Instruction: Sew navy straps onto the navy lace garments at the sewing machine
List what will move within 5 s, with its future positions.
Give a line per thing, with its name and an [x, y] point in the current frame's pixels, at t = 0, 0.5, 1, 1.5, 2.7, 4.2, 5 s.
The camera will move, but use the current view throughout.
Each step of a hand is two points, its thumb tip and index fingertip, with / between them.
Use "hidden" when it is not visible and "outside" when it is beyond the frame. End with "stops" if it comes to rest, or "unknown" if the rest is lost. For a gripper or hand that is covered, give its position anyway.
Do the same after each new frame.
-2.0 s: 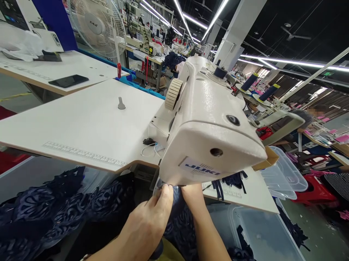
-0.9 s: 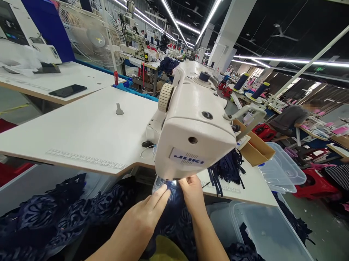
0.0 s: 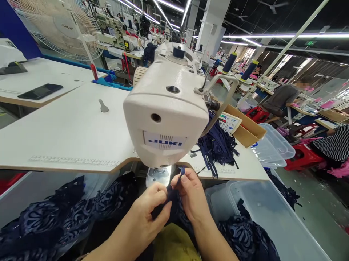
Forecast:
navy lace garment: [170, 204] [166, 215] [166, 224] [168, 224] [168, 225] [156, 188] [153, 186]
left hand: [168, 200]/[165, 211] [168, 202]/[164, 217] [173, 205]/[167, 230] [178, 207]/[167, 236] [166, 217]/[178, 207] [168, 207]/[166, 182] [171, 193]/[167, 175]
right hand: [183, 176]/[180, 179] [194, 178]/[191, 179] [184, 170]/[185, 170] [176, 171]/[178, 171] [169, 222]/[168, 215] [171, 171]/[173, 173] [173, 167]/[173, 166]

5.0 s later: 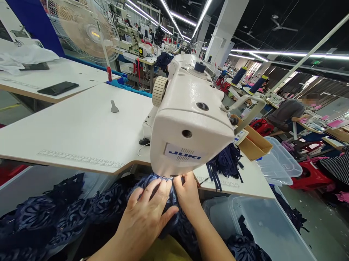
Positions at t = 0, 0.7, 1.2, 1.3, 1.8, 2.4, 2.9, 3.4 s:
navy lace garment: [158, 194] [169, 199] [170, 198] [170, 199] [160, 197] [159, 195] [155, 192] [154, 192]
left hand: [177, 204]/[173, 183] [170, 201]/[170, 183] [186, 222]/[175, 188] [178, 217]/[172, 190] [153, 203]/[172, 190] [155, 201]/[170, 189] stops
right hand: [178, 175]/[178, 174] [187, 182]/[187, 184] [207, 189]/[208, 200] [208, 185]/[207, 196] [175, 180]/[175, 173] [178, 179]/[169, 182] [177, 175]/[169, 182] [176, 176]/[168, 180]

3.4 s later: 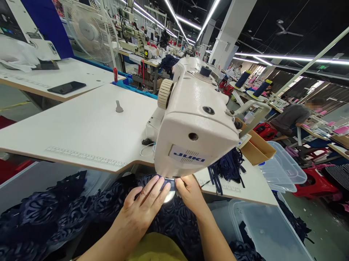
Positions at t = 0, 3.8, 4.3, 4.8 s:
navy lace garment: [155, 192] [165, 221] [166, 225] [162, 228]
right hand: [178, 177]/[170, 181] [169, 202]/[165, 197] [172, 209]/[169, 206] [165, 221]/[164, 214]

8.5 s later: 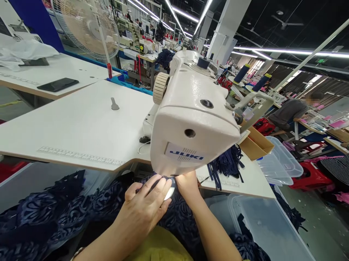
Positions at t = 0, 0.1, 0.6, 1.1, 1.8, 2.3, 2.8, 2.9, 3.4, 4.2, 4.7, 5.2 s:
navy lace garment: [161, 190] [161, 189] [161, 187] [158, 194] [150, 195] [135, 215] [108, 195] stops
navy lace garment: hidden hidden hidden hidden hidden hidden [179, 215] [178, 214] [175, 211] [166, 224] [175, 208] [171, 210]
left hand: [169, 197]/[174, 187] [169, 197]/[174, 186] [169, 195]/[174, 182] [167, 197]/[169, 183] [150, 197]/[143, 182] [101, 204]/[105, 191] [106, 216]/[105, 223] [129, 218]/[126, 226] [154, 185]/[157, 187] [163, 218]/[161, 226] [164, 204]/[172, 193] [155, 201]/[167, 186]
right hand: [175, 167]/[170, 167] [175, 167]/[171, 166] [174, 168]/[168, 163] [171, 169]/[167, 166] [179, 176]/[177, 172] [206, 207]/[200, 207] [166, 210]/[168, 207] [168, 209]/[169, 209] [180, 227]/[179, 228] [164, 217]/[163, 206] [176, 183]/[178, 186] [177, 177]/[171, 179]

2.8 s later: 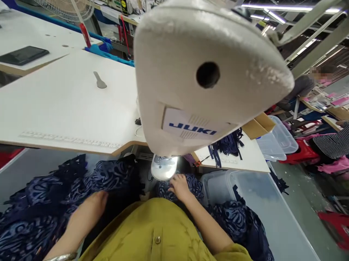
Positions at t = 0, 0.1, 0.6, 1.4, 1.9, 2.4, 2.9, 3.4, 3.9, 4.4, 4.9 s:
navy lace garment: [180, 190] [180, 189] [177, 187] [168, 202] [177, 187] [173, 189] [173, 189] [174, 188] [172, 190] [174, 188] [175, 192]
left hand: [110, 194]/[110, 200] [133, 195]/[131, 201] [154, 166]/[158, 167] [165, 197]/[164, 203] [165, 184]/[173, 173] [156, 180]/[167, 167] [156, 180]/[168, 165] [155, 181]/[167, 165] [157, 178]/[163, 163] [156, 178]/[165, 163] [117, 170]/[120, 168]
right hand: [168, 186]/[170, 184] [170, 185]/[170, 185] [182, 201]/[181, 201] [166, 194]/[164, 185] [177, 163]/[179, 166] [177, 158]/[171, 160] [177, 157]/[173, 163] [177, 156]/[172, 161] [177, 156]/[170, 155] [179, 165]/[177, 170] [186, 174]/[188, 174]

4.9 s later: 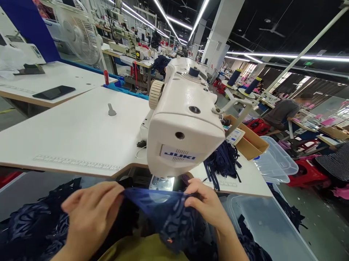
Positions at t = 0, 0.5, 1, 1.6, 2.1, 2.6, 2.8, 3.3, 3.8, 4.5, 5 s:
navy lace garment: [172, 216] [170, 220] [169, 218] [168, 214] [168, 203] [168, 194] [164, 205] [173, 206] stops
navy strap: hidden hidden hidden hidden hidden hidden [226, 160] [183, 177] [189, 172] [189, 172] [182, 178]
left hand: [119, 192]/[123, 189] [156, 210]/[171, 197] [146, 204]/[167, 190] [145, 202]/[167, 188] unknown
right hand: [183, 196]/[184, 196] [171, 182]/[171, 181] [176, 177]/[175, 178] [176, 177]/[173, 176] [212, 162]/[209, 162] [226, 154]/[223, 157] [230, 155]/[226, 157] [188, 169]/[180, 177] [177, 179]/[177, 178] [171, 182]/[174, 183] [170, 182]/[174, 184]

